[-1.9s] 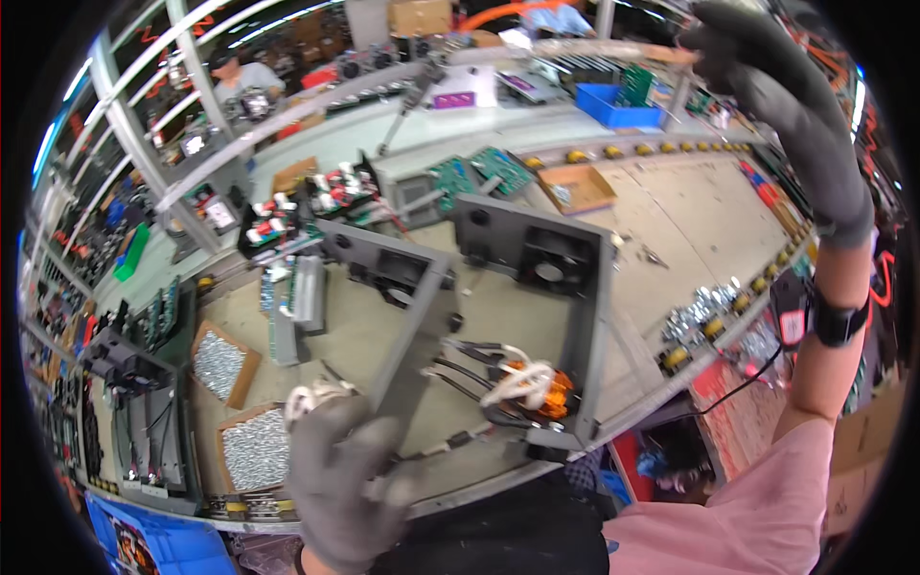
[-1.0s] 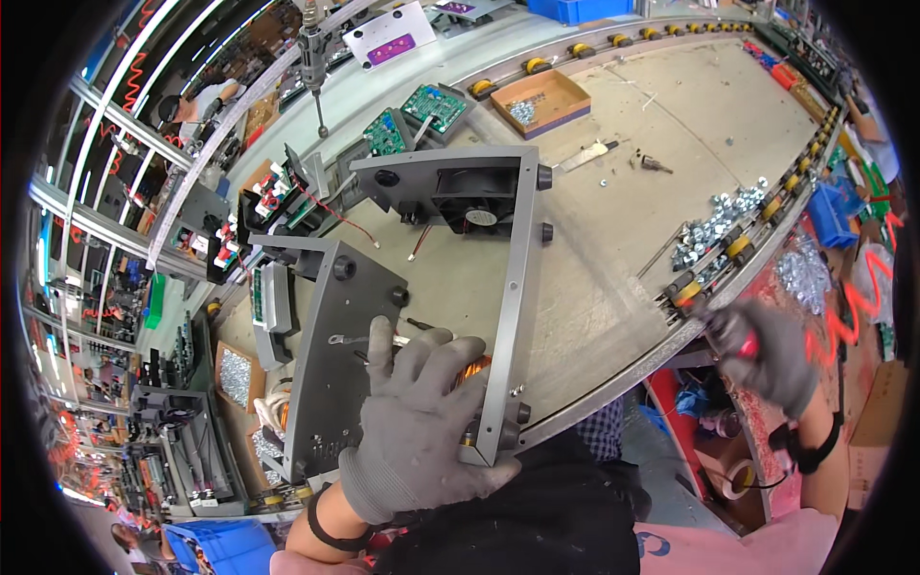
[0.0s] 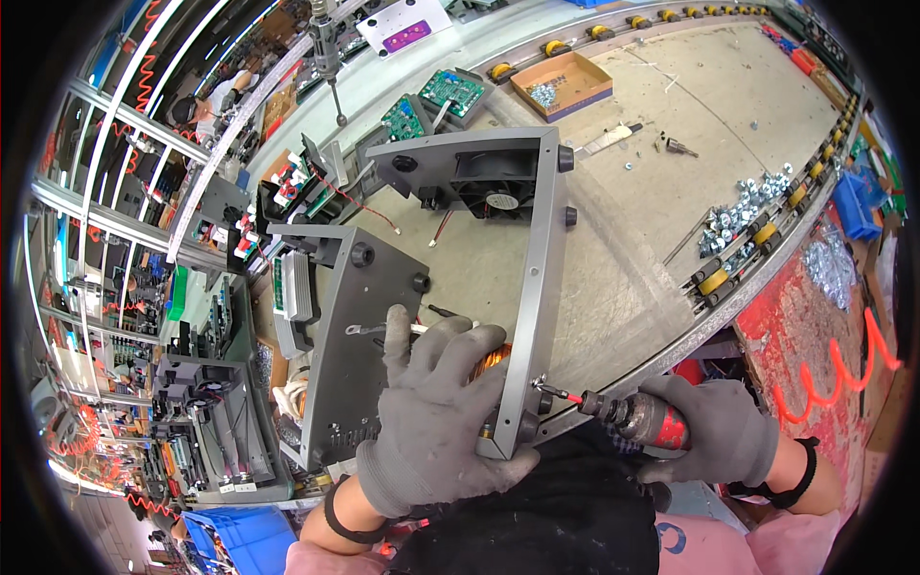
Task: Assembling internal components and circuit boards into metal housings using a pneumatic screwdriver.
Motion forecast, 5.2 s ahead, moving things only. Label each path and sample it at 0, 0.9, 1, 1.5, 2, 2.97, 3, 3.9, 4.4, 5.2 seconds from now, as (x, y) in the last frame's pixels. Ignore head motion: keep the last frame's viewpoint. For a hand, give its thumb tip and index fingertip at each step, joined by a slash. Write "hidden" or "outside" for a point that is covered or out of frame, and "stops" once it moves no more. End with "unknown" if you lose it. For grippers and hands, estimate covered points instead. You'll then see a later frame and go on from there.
red and black pneumatic screwdriver: (650, 420) (647, 405) (651, 402) (673, 410) (469, 456) (499, 446) (505, 450) (505, 426) hidden hidden
gray metal housing with fan and coil: (352, 333) (352, 333) (352, 333) (352, 333) (384, 342) (401, 325) (405, 320) (435, 248) stops
gray metal housing with fan and coil: (520, 262) (521, 260) (526, 258) (480, 196) stops
cardboard box of silver screws: (261, 368) (261, 368) (261, 368) (261, 368) (261, 368) (261, 368) (261, 368) (261, 368) (255, 363) (285, 357)
beige conveyor work pallet: (582, 287) (582, 287) (582, 287) (582, 287) (582, 287) (407, 361) (409, 356) (309, 333) stops
left hand: (522, 452)/(518, 371) (525, 443)/(528, 372) (529, 443)/(533, 370) (349, 394)/(307, 343) (376, 480)/(359, 405) (376, 460)/(365, 413) (377, 460)/(366, 414) (303, 363)/(307, 357) (276, 357)/(276, 360) (293, 364)/(292, 352)
right hand: (643, 477)/(649, 390) (672, 420)/(666, 364) (676, 416)/(672, 360) (661, 460)/(684, 370) (494, 499)/(484, 424) (516, 482)/(515, 419) (523, 484)/(522, 425) (528, 444)/(500, 402) unknown

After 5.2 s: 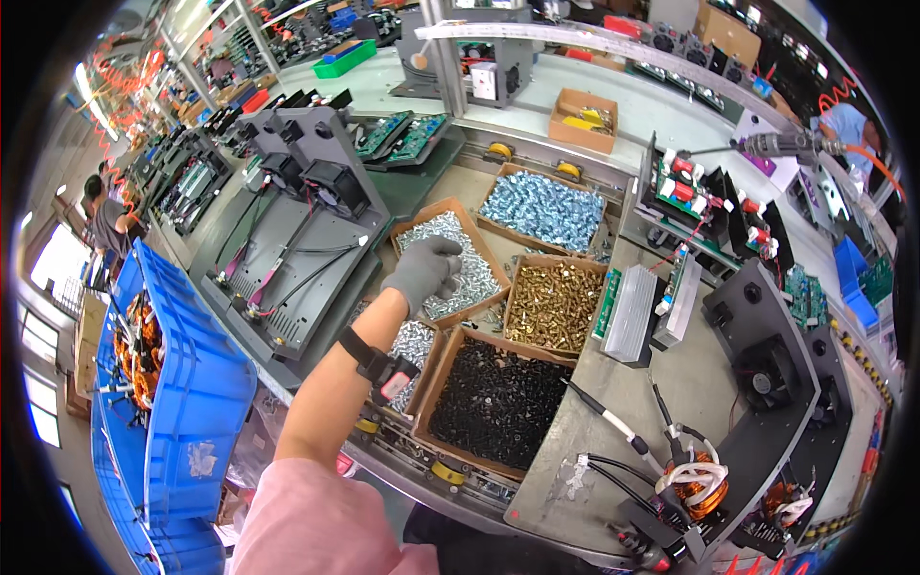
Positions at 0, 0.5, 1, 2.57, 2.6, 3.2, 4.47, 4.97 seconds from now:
red and black pneumatic screwdriver: hidden (575, 518) (599, 523) (616, 533) (616, 533) (623, 543) (754, 555) outside
aluminum heatsink with green board: (678, 298) (678, 298) (678, 298) (678, 298) (678, 298) (678, 298) (681, 308) (685, 434)
left hand: (452, 278)/(458, 263) (444, 251)/(459, 248) (557, 418)/(564, 425) (581, 455)/(596, 455) (580, 455)/(595, 454) (614, 473)/(607, 473) (653, 283)/(645, 278) (671, 407)/(649, 396)

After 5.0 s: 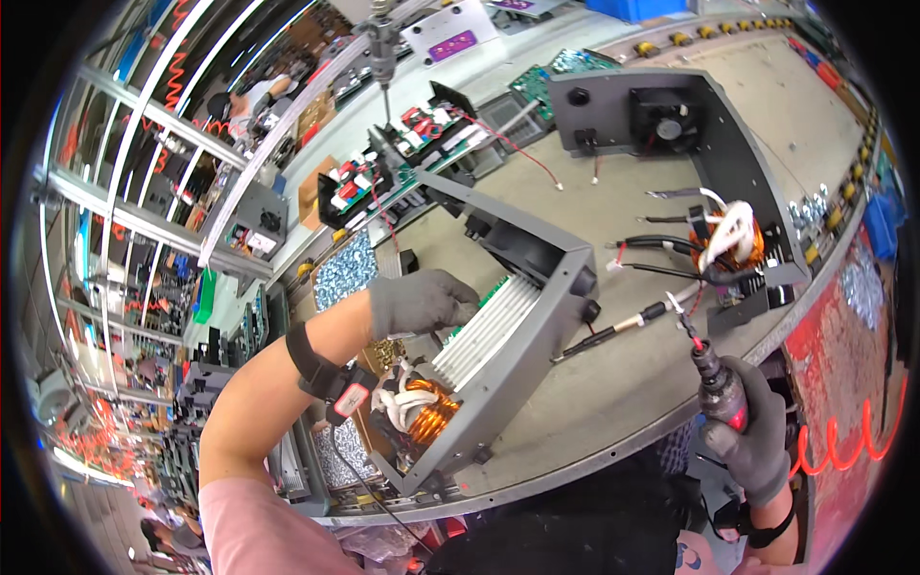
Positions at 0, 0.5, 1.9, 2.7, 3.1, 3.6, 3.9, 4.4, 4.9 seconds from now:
red and black pneumatic screwdriver: (722, 394) (693, 393) (661, 388) (655, 376) (684, 387) (594, 405) (589, 417) (611, 426) (622, 438)
gray metal housing with fan and coil: (510, 338) (500, 350) hidden (513, 353) (522, 359) stops
aluminum heatsink with green board: (486, 331) hidden hidden hidden (506, 347) stops
left hand: (478, 317)/(467, 325) (503, 337)/(495, 335) unknown
right hand: (700, 436)/(724, 366) (679, 429)/(693, 373) (660, 433)/(676, 373) (661, 408)/(673, 351) (664, 422)/(695, 355) (573, 449)/(604, 368) (565, 461)/(594, 380) (588, 472)/(617, 393) (593, 482)/(624, 404)

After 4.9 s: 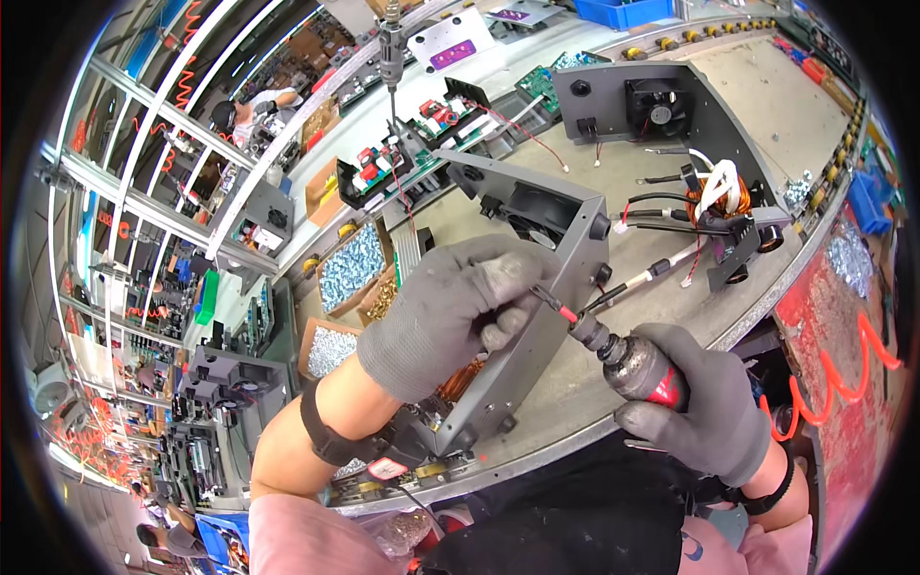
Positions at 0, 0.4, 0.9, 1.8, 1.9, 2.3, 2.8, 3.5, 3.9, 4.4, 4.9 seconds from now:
red and black pneumatic screwdriver: (643, 372) (640, 373) (646, 384) (623, 438) (622, 437) (618, 437) (614, 432) (624, 423) (592, 363) (555, 355) (551, 353)
gray metal housing with fan and coil: (535, 323) (535, 323) (535, 323) (506, 325) (505, 322) (514, 323) (516, 329) (533, 295) stops
left hand: (532, 258)/(545, 282) (542, 270)/(544, 295) (562, 277)/(574, 292) (479, 357)/(488, 352) (477, 357)/(486, 353) (486, 355)/(494, 349) (486, 357)/(486, 349) (486, 267)/(497, 268) (470, 248)/(486, 246) (440, 248)/(450, 258) (438, 247)/(446, 251)
right hand: (620, 420)/(641, 341) (621, 418)/(641, 346) (625, 429)/(646, 357) (617, 488)/(631, 417) (617, 484)/(630, 418) (609, 479)/(626, 415) (609, 469)/(627, 410) (613, 458)/(638, 392) (577, 408)/(601, 328) (544, 401)/(562, 316) (539, 396)/(561, 317)

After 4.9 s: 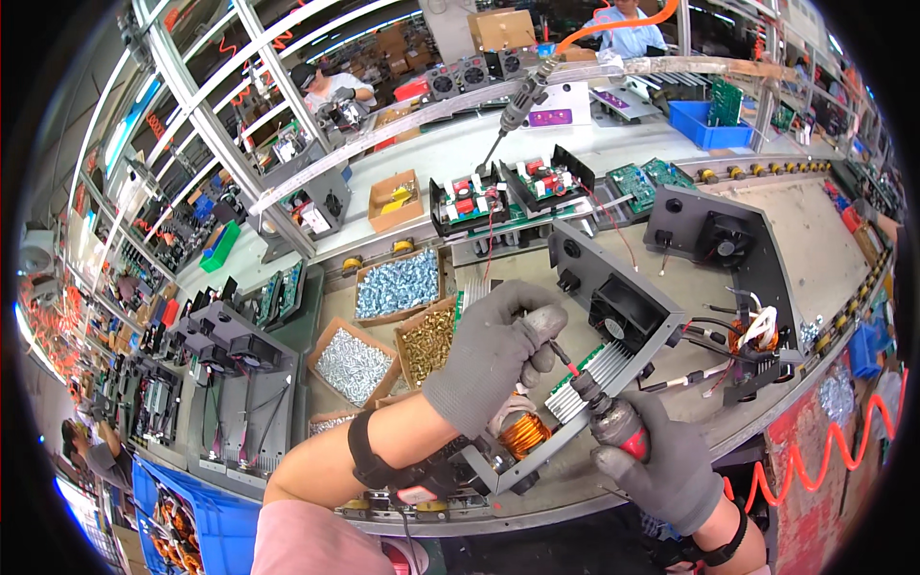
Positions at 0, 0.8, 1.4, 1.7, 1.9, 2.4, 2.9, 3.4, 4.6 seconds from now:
red and black pneumatic screwdriver: (617, 425) (649, 406) (698, 374) (717, 392) (731, 415) (707, 456) (691, 443) (694, 426) (660, 407)
circuit board with red capacitors on black bracket: (469, 201) (469, 201) (449, 189) (432, 248) (503, 305) (540, 345) (538, 345) (541, 346) (605, 355)
left hand: (565, 313)/(558, 315) (526, 278)/(538, 289) (423, 221)/(421, 230) (425, 233)/(426, 217) (478, 275)/(489, 261) (504, 312)/(510, 308) (512, 321)/(526, 315) (514, 315)/(530, 310) (588, 309)/(586, 311)
right hand: (599, 459)/(630, 397) (637, 437)/(652, 383) (698, 397)/(699, 357) (721, 418)/(716, 380) (739, 437)/(724, 402) (703, 488)/(710, 442) (677, 489)/(700, 424) (692, 458)/(707, 408) (642, 446)/(674, 374)

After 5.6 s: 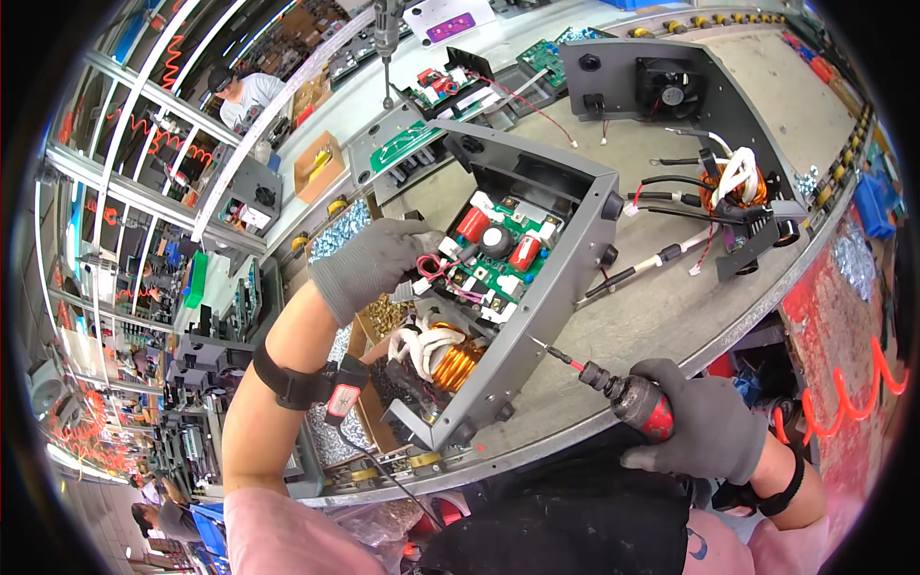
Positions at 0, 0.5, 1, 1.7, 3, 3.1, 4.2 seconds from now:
red and black pneumatic screwdriver: (641, 405) (642, 398) (662, 357) (589, 329) (546, 279) (545, 278) (612, 245)
circuit board with red capacitors on black bracket: (496, 254) (500, 252) (462, 259) stops
left hand: (424, 261)/(442, 245) (449, 250)/(444, 242) (369, 256)/(385, 231) (371, 223)/(392, 216) (389, 188)/(401, 164) (381, 184)/(393, 160) (392, 235)/(388, 246)
right hand: (632, 465)/(646, 374) (637, 440)/(650, 356) (666, 402)/(671, 335) (584, 407)/(582, 305) (526, 329)/(550, 259) (525, 329)/(549, 257) (599, 292)/(616, 238)

